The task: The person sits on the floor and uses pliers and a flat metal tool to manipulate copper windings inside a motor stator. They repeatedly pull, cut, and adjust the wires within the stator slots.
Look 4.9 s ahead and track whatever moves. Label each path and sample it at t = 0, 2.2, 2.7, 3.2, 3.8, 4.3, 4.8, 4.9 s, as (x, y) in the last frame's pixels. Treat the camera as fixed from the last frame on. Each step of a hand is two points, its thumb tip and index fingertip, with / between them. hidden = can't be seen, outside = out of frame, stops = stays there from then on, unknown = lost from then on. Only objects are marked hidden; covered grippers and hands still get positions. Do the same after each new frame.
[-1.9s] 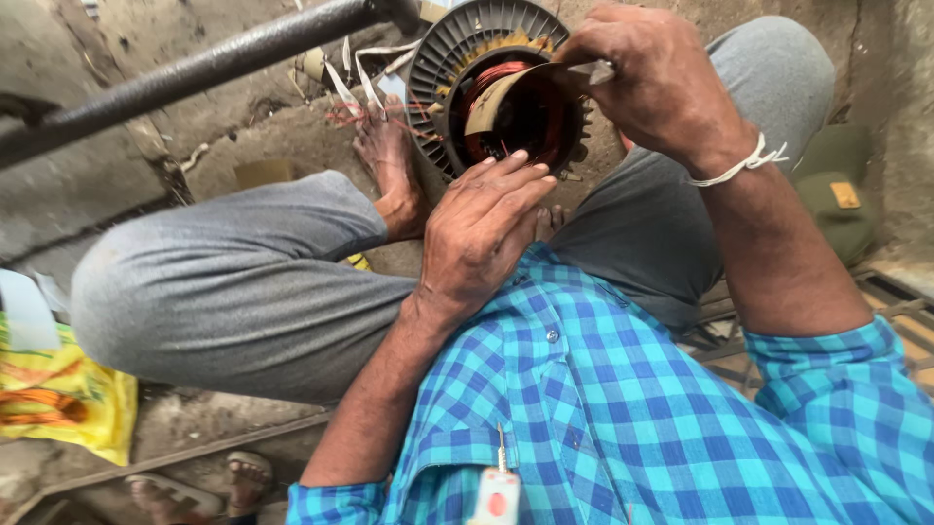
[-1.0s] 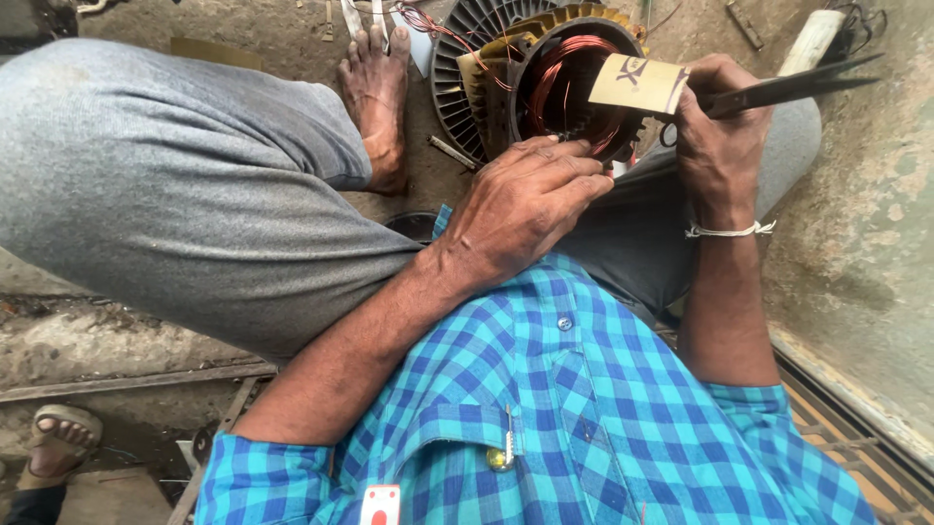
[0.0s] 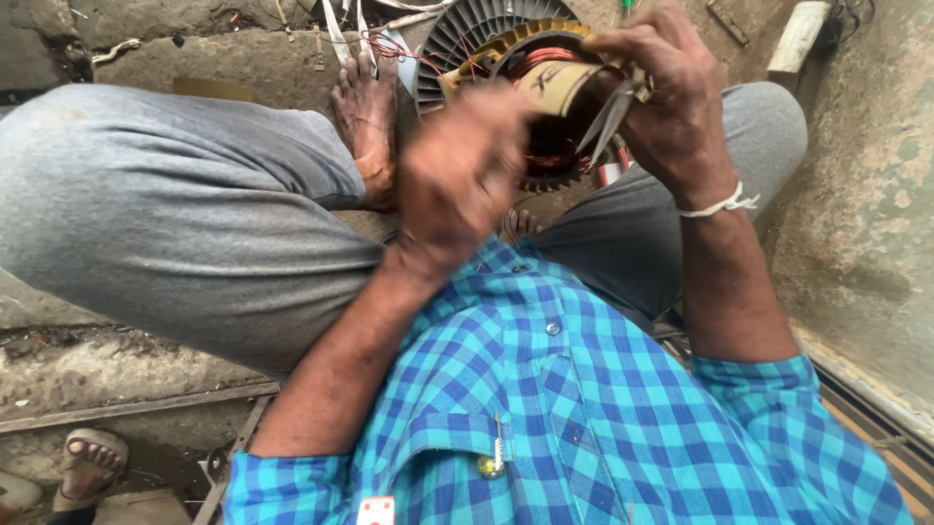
tan insulation paper strip: (566, 82) hidden hidden hidden (572, 46) (582, 52) (575, 43) (574, 42)
metal scissors: (625, 99) hidden hidden hidden (685, 37) (686, 64) (660, 128) (658, 123)
left hand: (513, 118)/(529, 98) (517, 26)/(506, 23) (509, 40)/(500, 35) (535, 27)/(519, 30) (525, 47)/(497, 25) (534, 36)/(516, 18) unknown

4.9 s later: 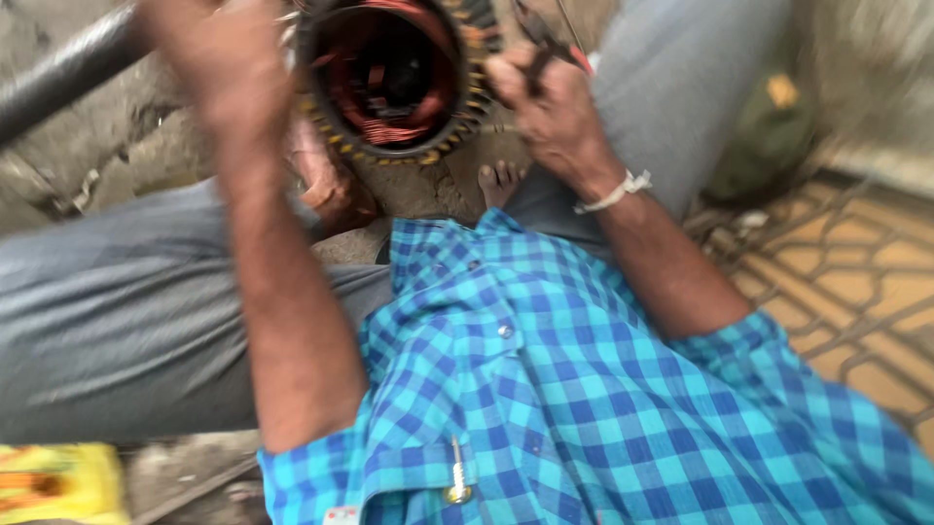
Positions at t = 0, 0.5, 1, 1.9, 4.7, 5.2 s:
tan insulation paper strip: (416, 15) (403, 10) (403, 10) (447, 59) (442, 15) (448, 19)
metal scissors: (537, 66) (605, 38) (601, 24) hidden (517, 86) (516, 82)
left hand: outside (376, 94)/(375, 78) (410, 62)/(399, 39) (362, 65)/(374, 79) (382, 9)/outside (371, 8)/outside
right hand: (493, 64)/(505, 91) (578, 15)/(541, 28) (580, 18)/(556, 31) (462, 50)/(461, 40) (469, 55)/(475, 55) (462, 56)/(469, 56)

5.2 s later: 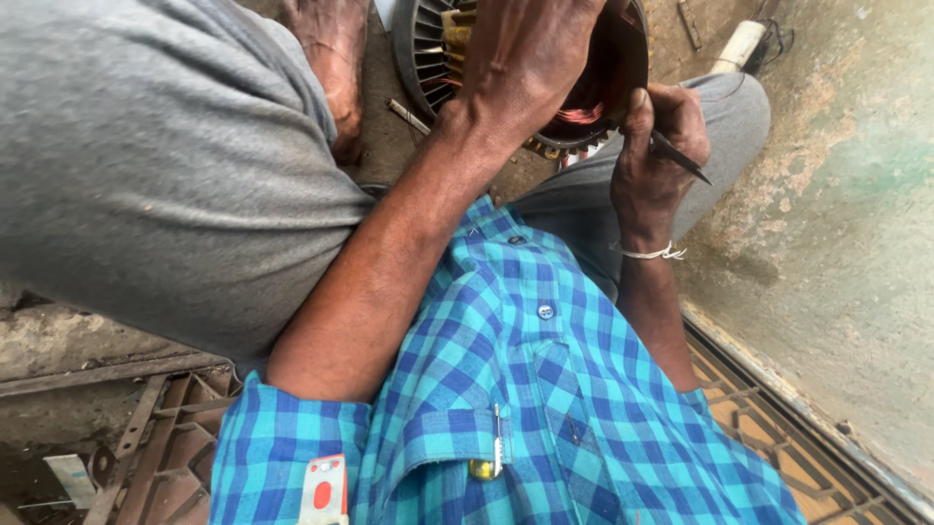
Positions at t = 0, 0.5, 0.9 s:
tan insulation paper strip: (628, 51) (629, 34) (622, 19)
metal scissors: (664, 146) (659, 145) (680, 93)
right hand: (638, 93)/(635, 96) (637, 92)/(637, 95) (652, 38)/(650, 51)

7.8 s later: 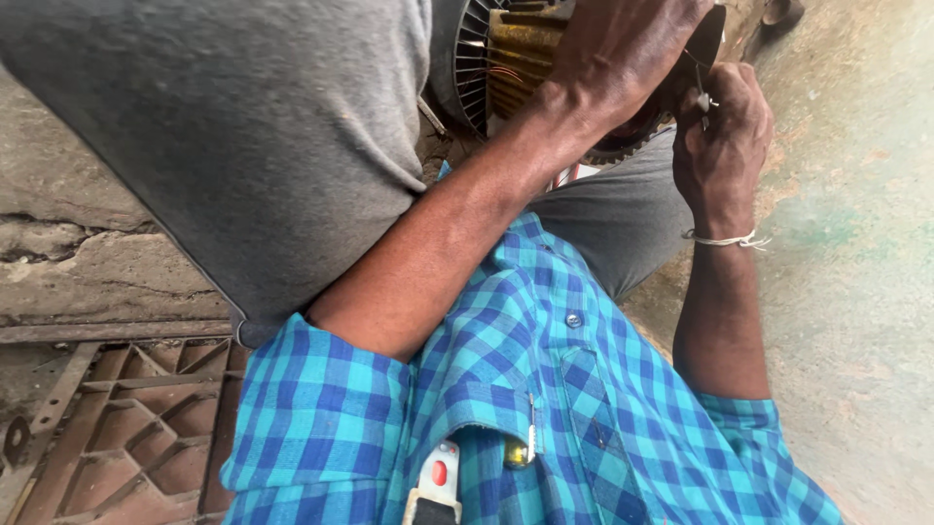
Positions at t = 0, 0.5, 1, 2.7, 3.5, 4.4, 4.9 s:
tan insulation paper strip: (698, 51) hidden hidden hidden (684, 70) (703, 115) (679, 62)
metal scissors: (703, 99) (698, 77) (681, 117) (690, 99) (698, 133) (695, 180) (689, 141)
right hand: (692, 93)/(700, 103) (687, 78)/(699, 84) (657, 85)/(661, 85) (649, 77)/(657, 76) (662, 99)/(682, 123) (667, 144)/(649, 154) (649, 102)/(653, 107)

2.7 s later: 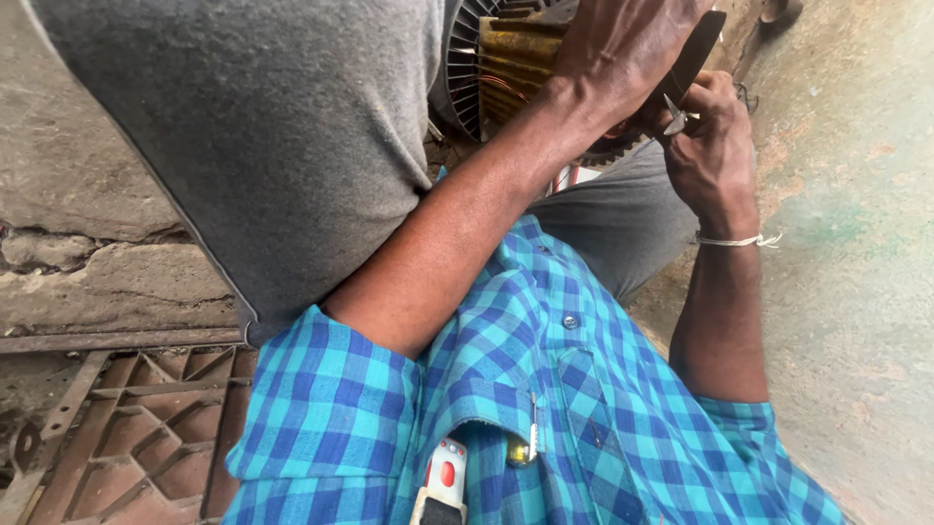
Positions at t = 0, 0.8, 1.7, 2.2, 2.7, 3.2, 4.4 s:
tan insulation paper strip: hidden (671, 94) (690, 134) (668, 89) (658, 96) (693, 119) (678, 86)
metal scissors: (677, 120) (685, 150) (684, 194) (678, 159) (671, 159) (786, 243) (739, 119)
right hand: (638, 101)/(645, 98) (650, 120)/(669, 140) (656, 161)/(639, 170) (640, 124)/(642, 127) (676, 113)/(670, 134) (796, 139)/(778, 138) (695, 86)/(694, 88)

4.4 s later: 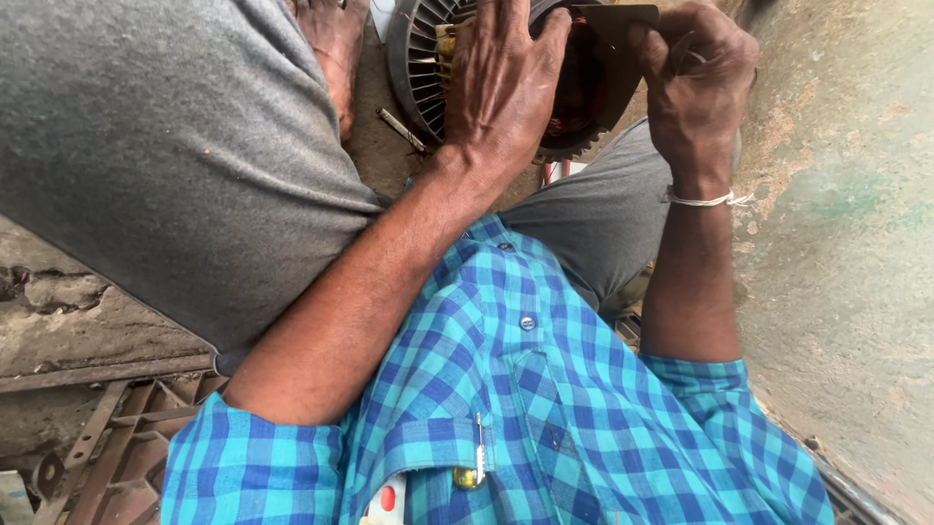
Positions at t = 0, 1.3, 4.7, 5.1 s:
tan insulation paper strip: (620, 36) (604, 14) (588, 67) (591, 29)
metal scissors: (692, 61) (658, 67) (615, 118) (708, 82)
left hand: (537, 47)/(554, 9) (525, 65)/(546, 23) unknown
right hand: (638, 34)/(642, 36) (635, 19)/(646, 20) (588, 94)/(609, 110) (676, 15)/(661, 23)

